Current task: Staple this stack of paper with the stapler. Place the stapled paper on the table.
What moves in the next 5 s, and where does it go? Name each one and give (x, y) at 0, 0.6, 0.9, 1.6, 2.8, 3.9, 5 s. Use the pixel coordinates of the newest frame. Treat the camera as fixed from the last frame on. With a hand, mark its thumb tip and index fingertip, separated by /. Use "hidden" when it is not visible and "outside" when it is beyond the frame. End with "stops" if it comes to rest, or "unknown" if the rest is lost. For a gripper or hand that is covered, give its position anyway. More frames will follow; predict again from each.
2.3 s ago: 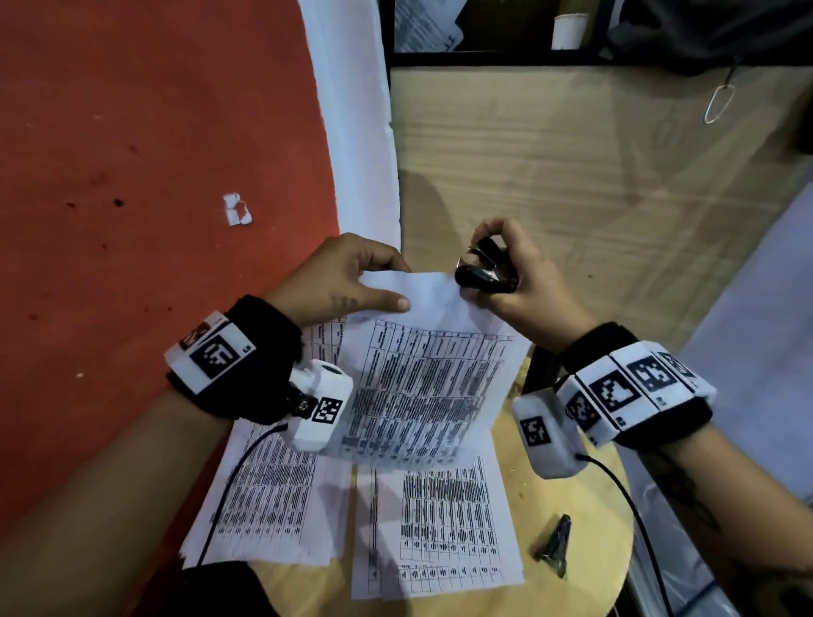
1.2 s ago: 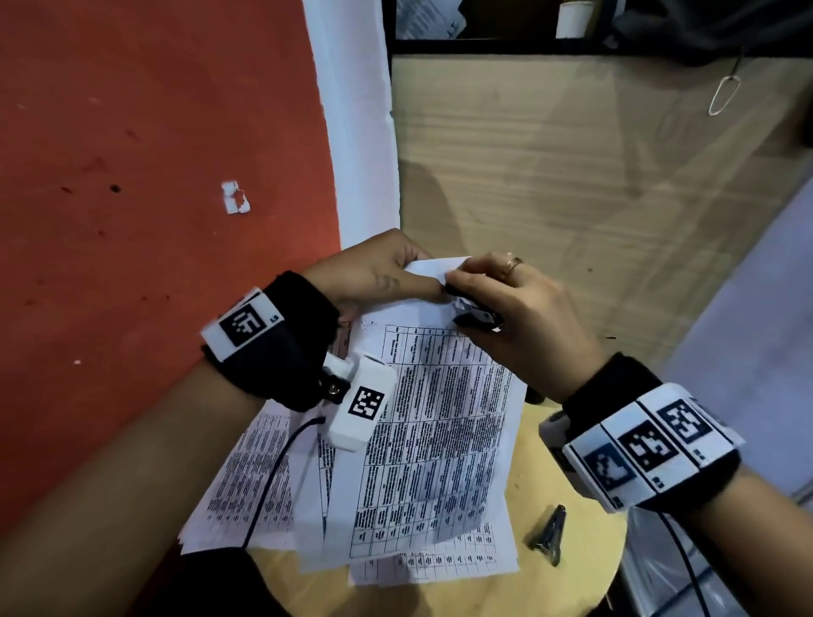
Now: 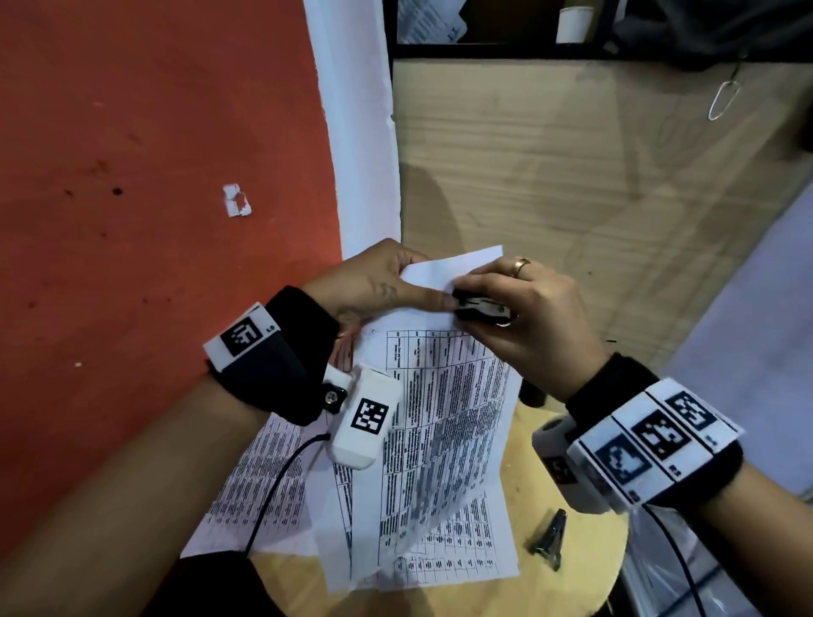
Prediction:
small black stapler: (483, 308) (525, 337) (507, 344) (507, 311) (467, 505) (468, 515) (514, 362)
stack of printed sheets: (426, 407) (423, 385) (409, 375) (409, 337) (282, 451) (294, 534) (294, 534)
stack of printed sheets: (457, 547) (457, 547) (457, 547) (457, 547) (457, 547) (441, 437) (450, 353)
left hand: (460, 315)/(460, 301) (436, 289)/(415, 290) (412, 288)/(405, 283) (308, 326)/(338, 316) (232, 436)/(224, 431) (424, 422)/(396, 423) (409, 370)/(403, 353)
right hand: (459, 316)/(453, 287) (490, 357)/(505, 320) (506, 375)/(480, 331) (490, 336)/(490, 296) (448, 497)/(447, 508) (452, 507)/(460, 508) (528, 372)/(513, 346)

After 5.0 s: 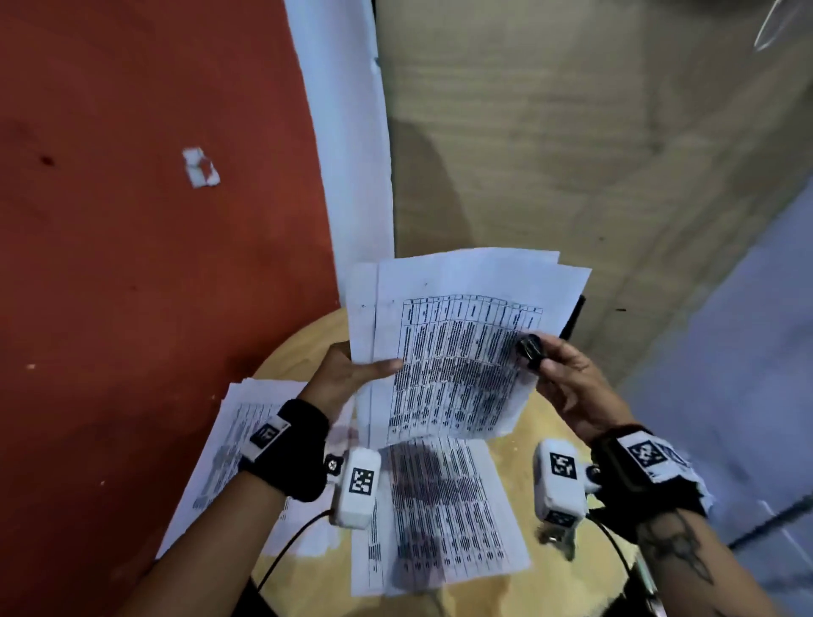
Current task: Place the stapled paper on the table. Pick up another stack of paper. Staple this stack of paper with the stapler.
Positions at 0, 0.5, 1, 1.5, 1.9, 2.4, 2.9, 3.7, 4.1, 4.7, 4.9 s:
small black stapler: (531, 352) (578, 371) (607, 382) (547, 280) (485, 238) (487, 238) (483, 240) (542, 209) (530, 274) (521, 263) (520, 267)
stack of printed sheets: (457, 350) (478, 356) (486, 339) (469, 348) (469, 365) (470, 363) (482, 383) (501, 360) (438, 312) (445, 355) (452, 347)
left hand: (407, 363)/(401, 342) (438, 299)/(404, 260) (419, 240)/(414, 220) (433, 224)/(425, 235) (482, 213)/(447, 201) (456, 220)/(450, 191) (454, 225)/(462, 184) (431, 227)/(426, 223) (395, 234)/(385, 225) (408, 254)/(327, 142) (448, 270)/(418, 171)
right hand: (550, 367)/(529, 332) (574, 399)/(586, 368) (643, 458)/(596, 353) (505, 305)/(524, 228) (472, 257)/(452, 201) (473, 259)/(462, 212) (463, 260)/(459, 220) (463, 243)/(481, 183) (500, 308)/(504, 250) (485, 314)/(473, 250) (485, 326)/(467, 253)

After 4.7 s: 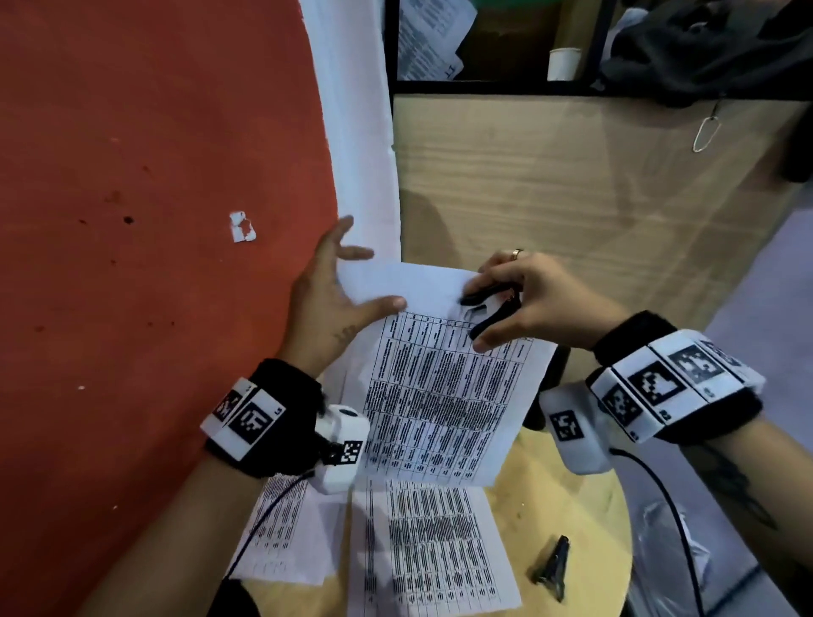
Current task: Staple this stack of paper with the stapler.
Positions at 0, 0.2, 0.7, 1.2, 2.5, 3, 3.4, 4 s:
small black stapler: (495, 309) (493, 311) (494, 297) (482, 310) (469, 322) (482, 316) (491, 305) (490, 309)
stack of printed sheets: (438, 379) (444, 373) (450, 391) (453, 418) (444, 432) (443, 405) (464, 396) (455, 416)
left hand: (412, 299)/(358, 221) (440, 312)/(421, 242) (455, 308)/(428, 316) (465, 314)/(450, 314) (455, 322)/(438, 321) (464, 317)/(448, 317) (450, 304)/(453, 308) (451, 300)/(456, 304)
right hand: (468, 346)/(461, 298) (467, 354)/(455, 300) (473, 323)/(472, 276) (467, 321)/(458, 286) (457, 319)/(453, 307) (456, 324)/(454, 297) (454, 322)/(460, 283) (454, 327)/(455, 288)

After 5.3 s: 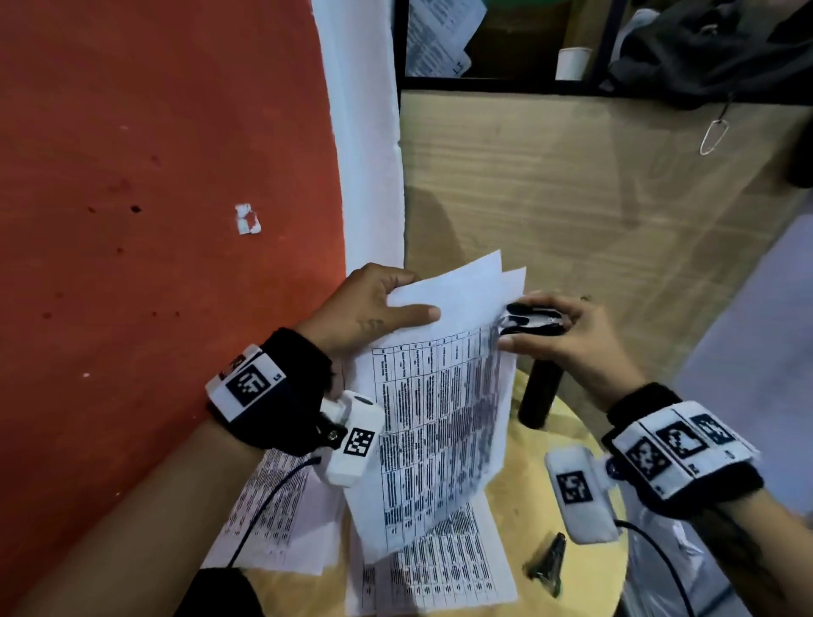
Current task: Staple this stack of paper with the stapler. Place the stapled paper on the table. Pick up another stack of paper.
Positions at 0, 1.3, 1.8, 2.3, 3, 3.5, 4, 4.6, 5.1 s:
small black stapler: (533, 321) (465, 358) (468, 521) (466, 545) (467, 546) (467, 546) (506, 473) (515, 440) (537, 414)
stack of printed sheets: (432, 401) (372, 380) (264, 456) (285, 465) stops
stack of printed sheets: (442, 566) (442, 566) (442, 566) (442, 566) (442, 566) (424, 544) (443, 503) (444, 449) (455, 421)
left hand: (439, 314)/(443, 314) (326, 356)/(322, 350) (234, 433)/(222, 434) (338, 429)/(326, 427) (385, 505)/(349, 500) (393, 484)/(366, 485) (410, 465)/(406, 447) (418, 443)/(410, 423) (406, 356)/(373, 318)
right hand: (492, 360)/(509, 312) (453, 358)/(460, 346) (449, 520)/(456, 530) (460, 525)/(463, 543) (462, 526)/(466, 547) (458, 528)/(468, 547) (499, 478)/(503, 468) (528, 452)/(510, 425) (561, 431)/(534, 399)

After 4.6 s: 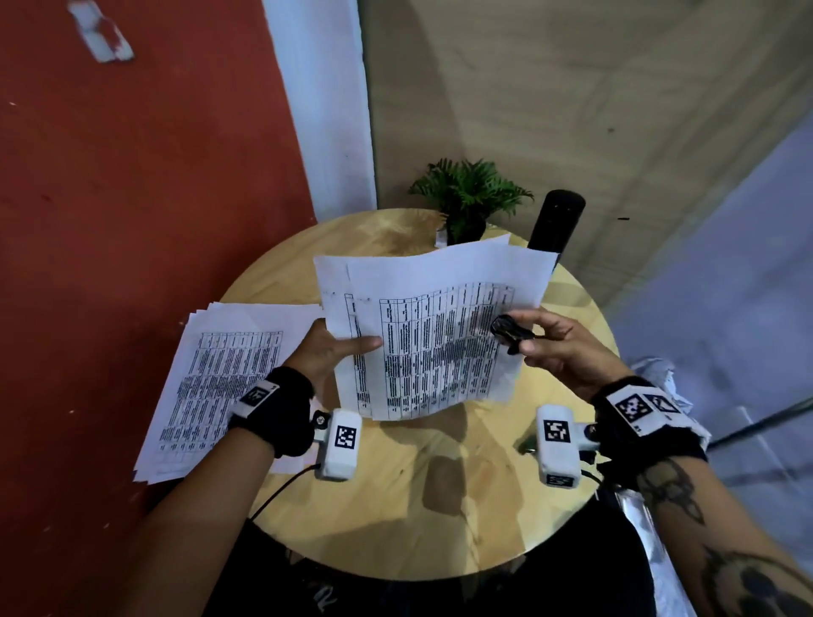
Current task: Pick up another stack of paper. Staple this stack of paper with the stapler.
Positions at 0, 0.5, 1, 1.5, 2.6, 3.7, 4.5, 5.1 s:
small black stapler: (512, 333) (549, 305) (584, 301) (611, 330) (574, 215) (572, 214) (590, 195) (691, 135)
stack of printed sheets: (429, 331) (440, 305) (455, 271) (431, 304) (417, 368) (416, 392) (429, 360) (451, 350)
left hand: (386, 344)/(380, 316) (342, 233)/(299, 176) (429, 209)/(399, 185) (465, 220)/(467, 196) (507, 236)/(519, 222) (520, 249)/(489, 226) (533, 213)/(482, 192) (447, 201)/(463, 200)
right hand: (531, 351)/(505, 313) (587, 333)/(544, 281) (593, 345)/(588, 281) (683, 441)/(603, 296) (523, 246)/(510, 152) (520, 251)/(516, 157) (493, 232)/(511, 146) (549, 209)/(599, 123)

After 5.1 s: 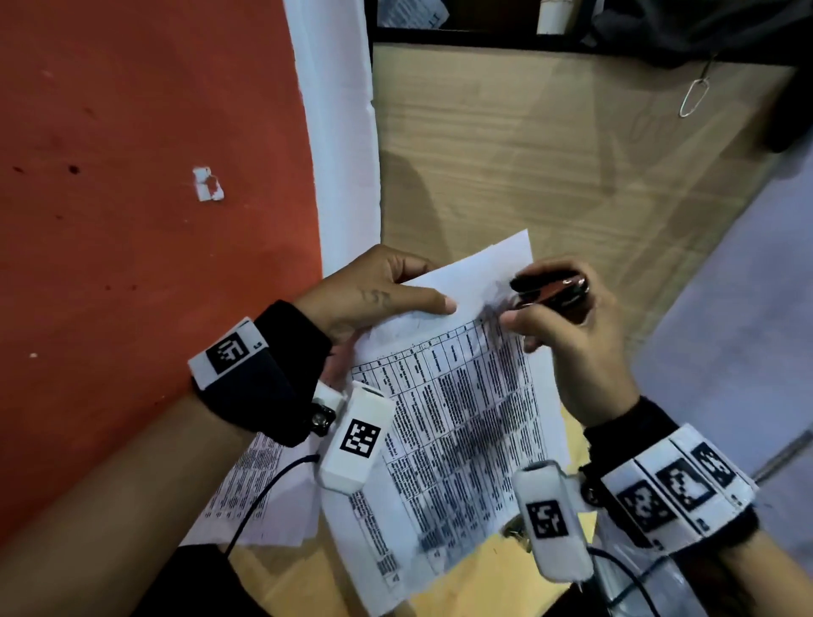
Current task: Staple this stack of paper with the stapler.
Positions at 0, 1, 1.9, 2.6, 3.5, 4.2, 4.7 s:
small black stapler: (551, 291) (461, 303) (483, 318) (489, 319) (446, 310) (450, 318) (453, 317)
stack of printed sheets: (445, 420) (413, 402) (397, 353) (382, 396) (403, 435) (407, 431) (391, 439)
left hand: (449, 310)/(458, 311) (439, 280)/(416, 298) (421, 269)/(393, 280) (404, 323)/(399, 284) (432, 321)/(437, 294) (423, 330)/(446, 287) (420, 333)/(440, 296)
right hand: (497, 317)/(517, 283) (437, 287)/(439, 289) (475, 321)/(489, 335) (459, 310)/(464, 311) (428, 337)/(424, 274) (439, 330)/(425, 288) (433, 327)/(428, 296)

